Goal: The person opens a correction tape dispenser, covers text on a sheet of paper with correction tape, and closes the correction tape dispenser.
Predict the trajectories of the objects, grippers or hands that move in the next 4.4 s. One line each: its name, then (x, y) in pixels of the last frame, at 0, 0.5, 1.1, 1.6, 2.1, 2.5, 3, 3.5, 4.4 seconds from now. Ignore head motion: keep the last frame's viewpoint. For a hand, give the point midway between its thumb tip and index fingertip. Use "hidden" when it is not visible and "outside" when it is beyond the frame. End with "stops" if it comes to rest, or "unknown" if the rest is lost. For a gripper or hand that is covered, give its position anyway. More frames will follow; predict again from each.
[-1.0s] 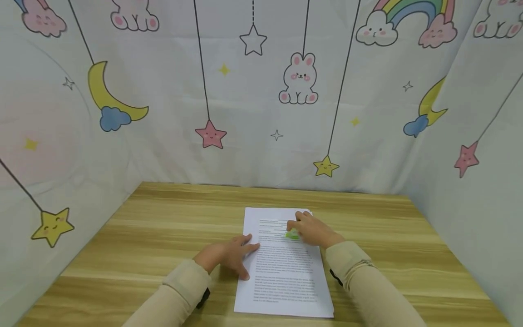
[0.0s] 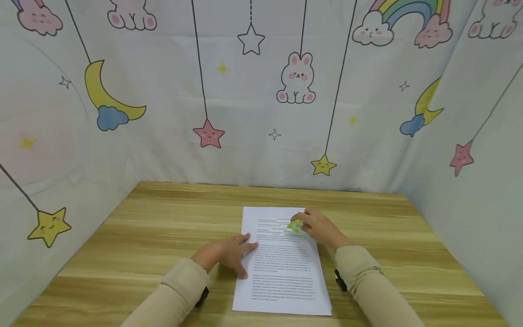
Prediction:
green correction tape dispenser: (295, 226) (292, 232) (288, 234) (289, 234) (289, 235) (295, 236) (305, 236) (312, 236) (320, 235)
right hand: (291, 223) (288, 227) (284, 229) (285, 229) (286, 230) (291, 230) (302, 231) (308, 231) (315, 230)

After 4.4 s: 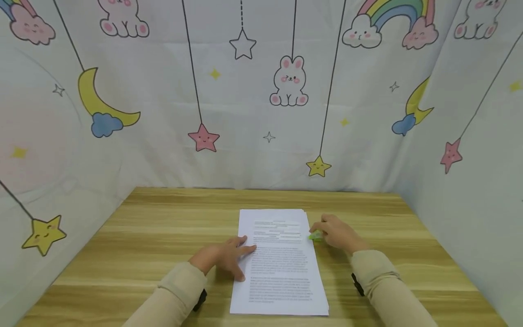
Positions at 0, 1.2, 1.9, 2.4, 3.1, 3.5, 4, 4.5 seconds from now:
green correction tape dispenser: (316, 235) (262, 236) (260, 237) (261, 237) (267, 237) (274, 237) (277, 236) (285, 236)
right hand: (311, 230) (258, 231) (256, 233) (256, 234) (262, 233) (269, 234) (273, 233) (280, 232)

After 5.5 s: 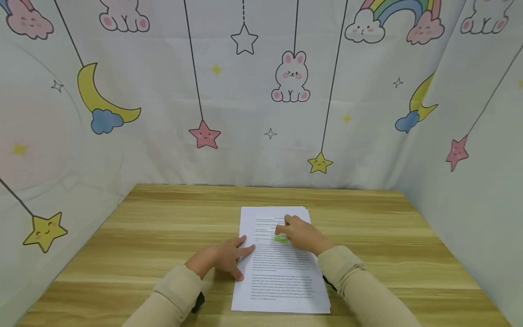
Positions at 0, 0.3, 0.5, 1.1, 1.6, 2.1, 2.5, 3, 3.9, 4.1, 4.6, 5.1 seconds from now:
green correction tape dispenser: (281, 238) (282, 237) (286, 238) (298, 237) (310, 238) (311, 238) (316, 236) (301, 232) (262, 240) (261, 241) (261, 242) (267, 242)
right hand: (277, 234) (278, 234) (282, 233) (294, 233) (305, 234) (307, 234) (311, 232) (296, 228) (257, 237) (256, 237) (256, 239) (263, 238)

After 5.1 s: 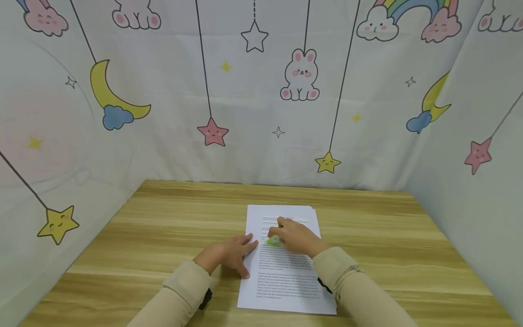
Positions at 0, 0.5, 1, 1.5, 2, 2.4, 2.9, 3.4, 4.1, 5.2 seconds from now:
green correction tape dispenser: (274, 241) (279, 241) (283, 241) (295, 231) (298, 241) (296, 242) (296, 243) (298, 243) (306, 243) (317, 244)
right hand: (270, 236) (275, 237) (279, 236) (291, 229) (292, 236) (292, 237) (292, 239) (293, 238) (301, 239) (313, 239)

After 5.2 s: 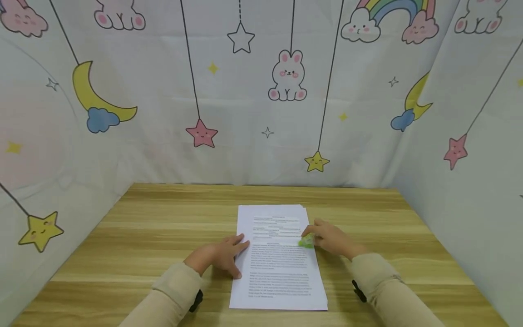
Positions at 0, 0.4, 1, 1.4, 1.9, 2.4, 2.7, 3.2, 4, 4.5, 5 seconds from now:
green correction tape dispenser: (306, 242) (303, 239) (270, 241) (266, 240) (268, 241) (267, 242) (268, 242) (274, 243) (284, 243) (294, 235) (296, 242)
right hand: (303, 237) (298, 235) (265, 236) (261, 237) (262, 237) (262, 239) (263, 239) (271, 239) (281, 237) (290, 232) (291, 237)

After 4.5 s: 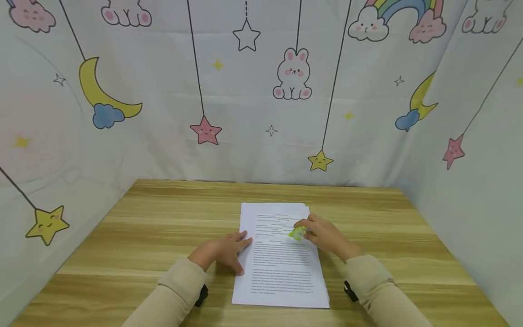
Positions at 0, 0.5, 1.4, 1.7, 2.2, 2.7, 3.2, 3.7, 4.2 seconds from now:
green correction tape dispenser: (297, 233) (299, 240) (295, 243) (294, 243) (295, 244) (298, 244) (308, 245) (313, 244) (313, 237)
right hand: (293, 230) (295, 236) (290, 239) (290, 239) (290, 240) (294, 239) (304, 240) (307, 239) (309, 233)

